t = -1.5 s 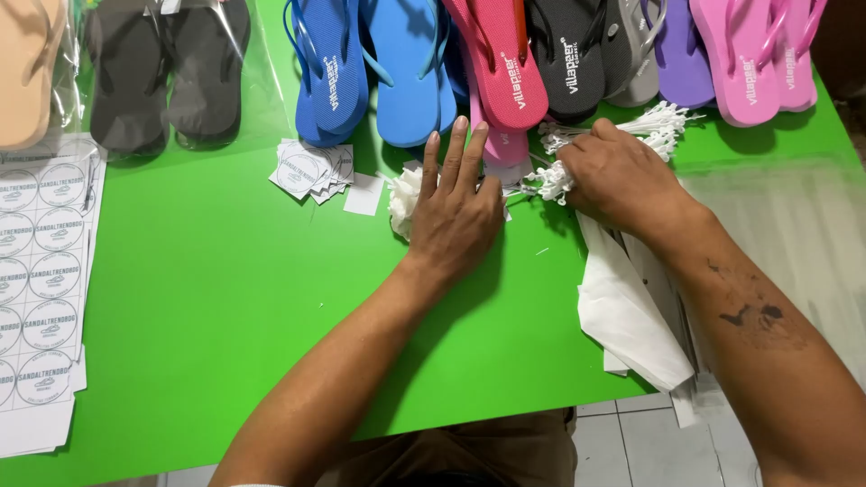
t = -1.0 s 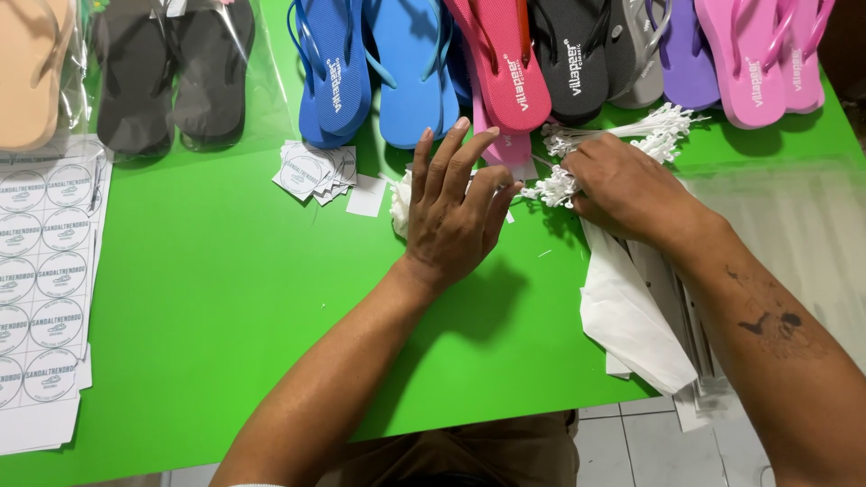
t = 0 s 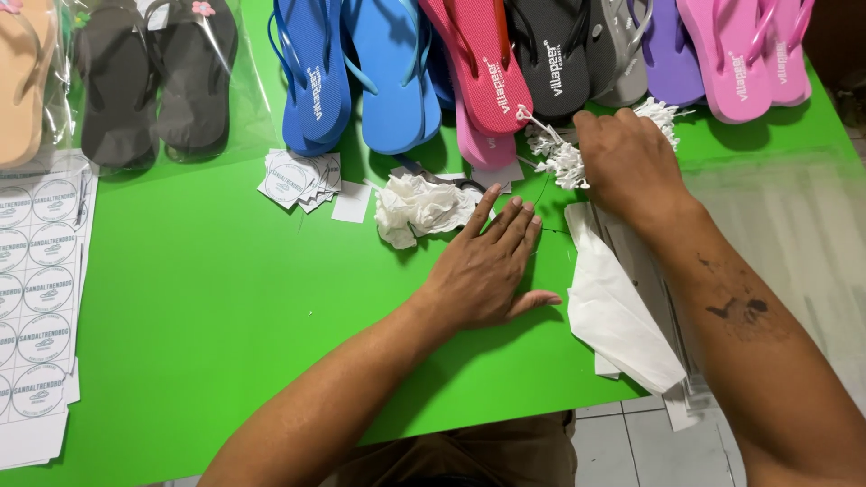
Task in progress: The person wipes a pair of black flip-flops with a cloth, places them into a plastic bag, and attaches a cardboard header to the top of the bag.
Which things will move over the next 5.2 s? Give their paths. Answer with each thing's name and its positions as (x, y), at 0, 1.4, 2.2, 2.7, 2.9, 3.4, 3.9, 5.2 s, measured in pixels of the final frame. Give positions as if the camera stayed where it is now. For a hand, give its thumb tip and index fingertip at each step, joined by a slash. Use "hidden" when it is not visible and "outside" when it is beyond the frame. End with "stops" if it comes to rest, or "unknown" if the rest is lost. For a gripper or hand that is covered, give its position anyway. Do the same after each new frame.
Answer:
black flip-flop: (551, 49) (551, 49) (551, 49) (551, 49) (520, 3) outside (338, 169) (281, 178)
black flip-flop: hidden hidden hidden hidden hidden (532, 18) (532, 18) (319, 77)
crumpled white cloth: (421, 208) (421, 208) (428, 213) (419, 210) (424, 205) (424, 207) (446, 205) (446, 205)
bundle of white plastic ties: (602, 146) (581, 161) stops
left hand: (561, 308)/(540, 217) (524, 268)/(538, 233) (409, 237)/(441, 218) (421, 235)/(439, 211) (418, 226)/(432, 213) (417, 210)/(425, 190) (376, 174)/(373, 176) (287, 154)/(311, 164)
right hand: (617, 153)/(591, 139) (609, 182)/(596, 118) (604, 285)/(632, 222) (563, 92)/(605, 82) (530, 78)/(588, 62) outside/(617, 6) (551, 73)/(562, 75) (340, 249)/(371, 204)

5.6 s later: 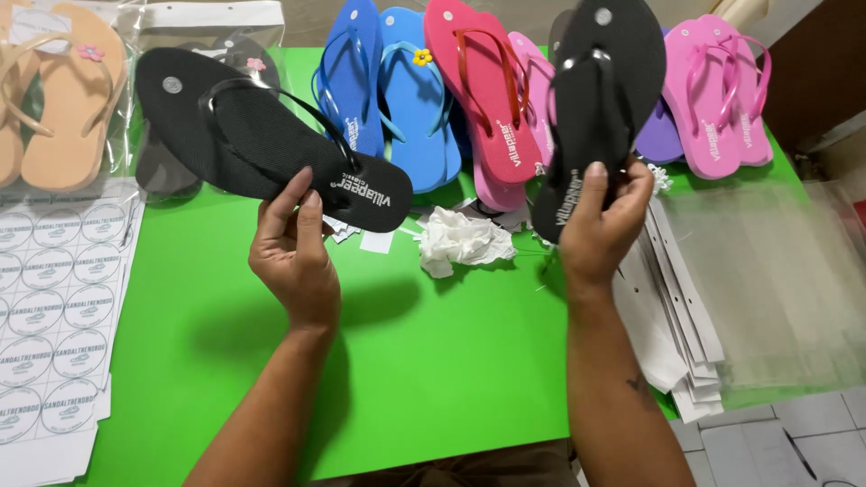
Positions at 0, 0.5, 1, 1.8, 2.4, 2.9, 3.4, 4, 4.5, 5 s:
black flip-flop: (271, 142) (254, 145) (277, 164) (261, 179) (337, 224) (375, 250) (410, 294) (401, 291) (417, 303) (414, 307)
black flip-flop: (599, 115) (569, 160) stops
crumpled white cloth: (463, 241) (444, 239) (595, 196) (390, 295) (431, 260) (473, 238) (411, 252) (389, 242) (399, 233) (384, 264)
left hand: (312, 198)/(301, 174) (282, 186)/(250, 160) (282, 196)/(212, 152) (265, 200)/(270, 204) (296, 215)/(344, 194) (373, 239)/(399, 233) (442, 300)/(436, 279) (431, 292)/(425, 273) (441, 315)/(437, 295) (443, 317)/(435, 293)
right hand: (599, 166)/(616, 163) (455, 258)/(455, 236) (621, 171)/(588, 197) (368, 325)/(365, 267) (399, 273)/(419, 256) (498, 215)/(465, 252) (429, 265)/(439, 243) (415, 250)/(411, 235) (434, 235)/(422, 228) (404, 277)/(399, 273)

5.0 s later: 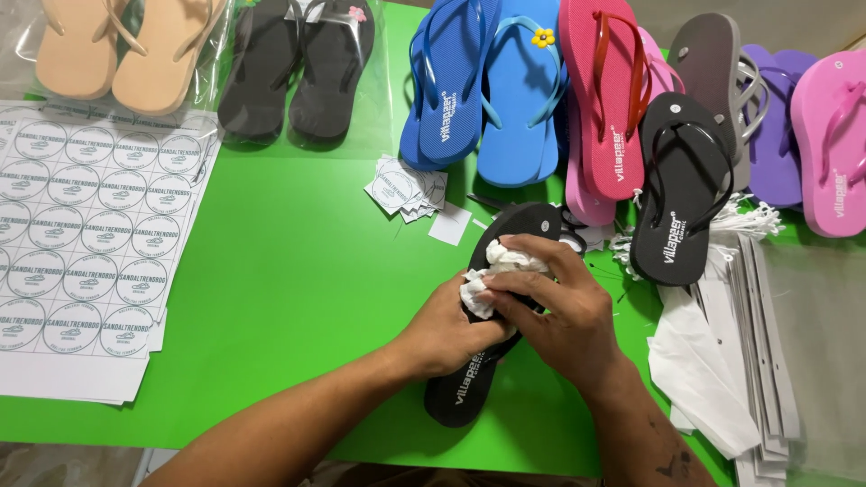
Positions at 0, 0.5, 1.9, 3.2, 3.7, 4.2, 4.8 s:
black flip-flop: (490, 314) (492, 311) (503, 316) (483, 272) (482, 272) (493, 295) (474, 270)
crumpled white cloth: (495, 273) (477, 291) (568, 233) (559, 262) (512, 284) (567, 235) (538, 251)
left hand: (514, 330)/(508, 302) (505, 321)/(504, 292) (515, 330)/(510, 306) (517, 302)/(493, 266) (486, 303)/(486, 263) (502, 338)/(512, 306) (492, 308)/(491, 282)
right hand: (490, 283)/(489, 278) (488, 293)/(481, 281) (560, 229)/(574, 213) (555, 266)/(549, 237) (500, 290)/(506, 257) (557, 232)/(572, 210) (540, 256)/(551, 234)

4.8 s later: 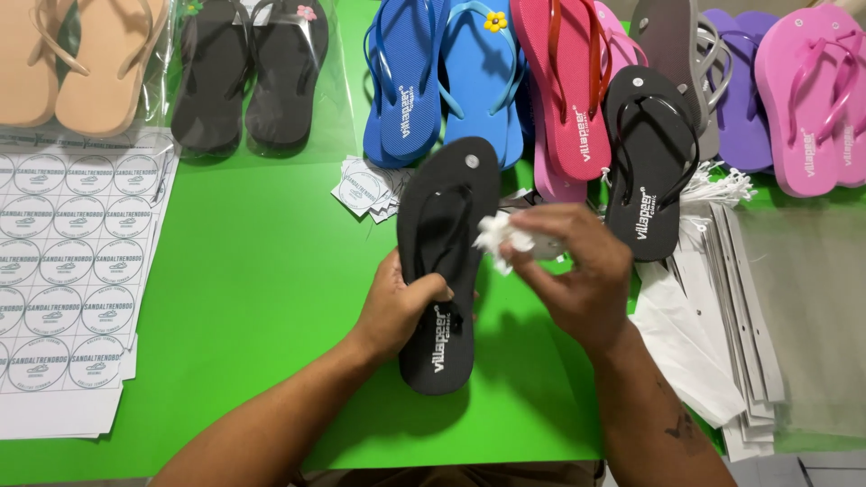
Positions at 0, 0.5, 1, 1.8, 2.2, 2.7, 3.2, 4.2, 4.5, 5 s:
black flip-flop: (444, 264) (458, 276) (450, 269) (420, 229) (391, 213) (442, 245) (396, 217) (428, 208) (417, 199) (485, 257)
crumpled white cloth: (503, 239) (508, 245) (509, 237) (464, 277) (454, 313) (462, 264) (431, 311) (435, 291) (418, 323) (532, 233)
left hand: (465, 300)/(462, 275) (474, 317)/(476, 289) (468, 307)/(468, 284) (432, 265)/(426, 245) (403, 194)/(415, 211) (425, 241)/(453, 236) (368, 216)/(395, 194) (395, 224)/(410, 206) (406, 223)/(418, 197) (486, 311)/(485, 253)
right hand: (506, 244)/(514, 221) (496, 240)/(499, 221) (506, 240)/(518, 216) (460, 279)/(455, 255) (454, 322)/(447, 291) (461, 270)/(465, 241) (424, 318)/(414, 296) (442, 293)/(432, 282) (429, 327)/(416, 320) (529, 236)/(544, 216)

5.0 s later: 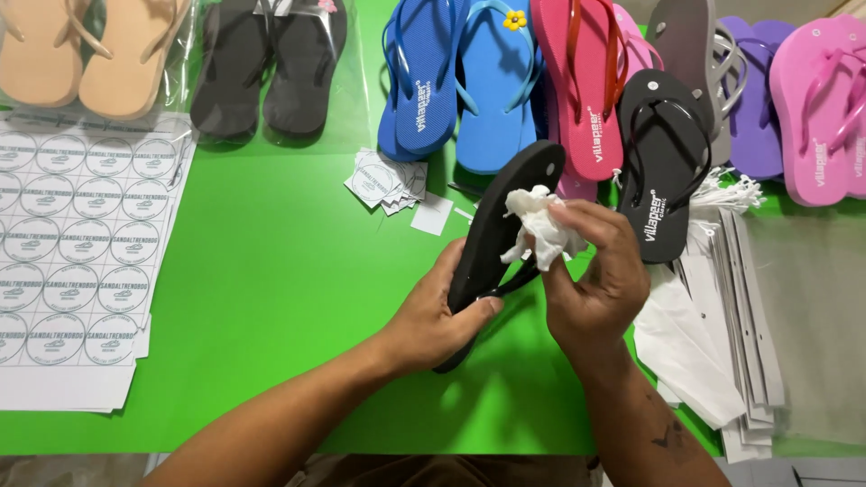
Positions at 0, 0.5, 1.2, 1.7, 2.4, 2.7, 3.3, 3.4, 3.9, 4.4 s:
black flip-flop: (495, 250) (501, 261) (470, 217) (457, 217) (470, 243) (493, 274) (503, 289) (506, 289) (420, 197) (398, 215)
crumpled white cloth: (544, 227) (496, 264) (562, 223) (555, 219) (508, 249) (567, 218) (627, 207) (615, 208) (513, 264) (473, 292)
left hand: (494, 303)/(495, 246) (488, 311)/(499, 254) (470, 271)/(466, 226) (486, 281)/(454, 232) (483, 287)/(479, 262) (498, 323)/(506, 295) (521, 337)/(511, 298) (528, 338)/(513, 297) (395, 199)/(432, 197) (391, 163)/(385, 173)
right hand: (541, 230)/(556, 210) (490, 260)/(499, 248) (554, 220)/(553, 212) (541, 222)/(537, 198) (497, 246)/(500, 230) (550, 208)/(564, 200) (586, 200)/(604, 192) (559, 198)/(586, 192) (471, 280)/(476, 252) (438, 304)/(449, 311)

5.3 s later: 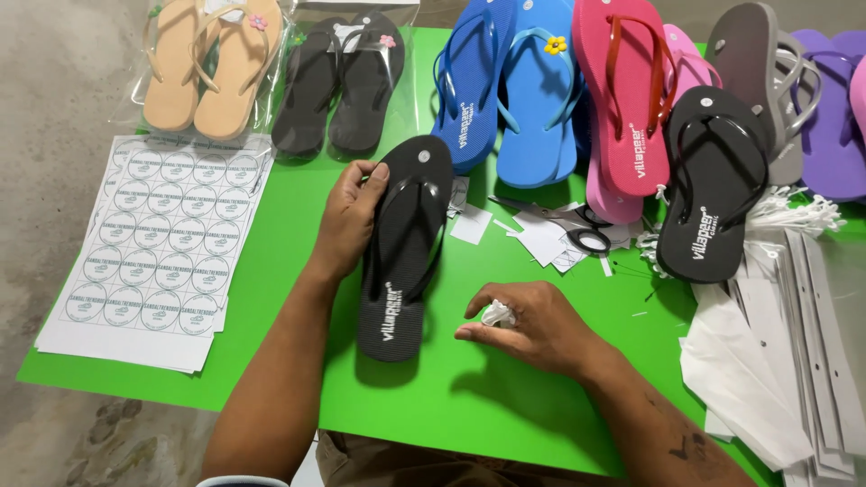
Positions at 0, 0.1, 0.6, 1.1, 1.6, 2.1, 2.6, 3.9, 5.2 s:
black flip-flop: (403, 246) (388, 256) (373, 256) (382, 259) stops
black flip-flop: (712, 184) (712, 184) (712, 184) (712, 184) (704, 184) (721, 138) (461, 247) (508, 291) (515, 297)
crumpled white cloth: (497, 314) (496, 314) (495, 315) (522, 289) (745, 216) (703, 243) (529, 281) (565, 223) (529, 253)
left hand: (380, 167)/(388, 176) (378, 172)/(383, 184) (358, 174)/(362, 187) (380, 163)/(372, 152) (418, 186)/(416, 171) (451, 212)/(446, 188) (422, 222)/(434, 205) (549, 294)/(538, 233) (527, 325)/(542, 242)
right hand: (463, 332)/(469, 318) (463, 332)/(470, 318) (464, 335)/(474, 320) (497, 282)/(498, 277) (721, 203)/(759, 195) (671, 214)/(675, 209) (494, 280)/(498, 272) (554, 229)/(578, 214) (527, 261)/(536, 246)

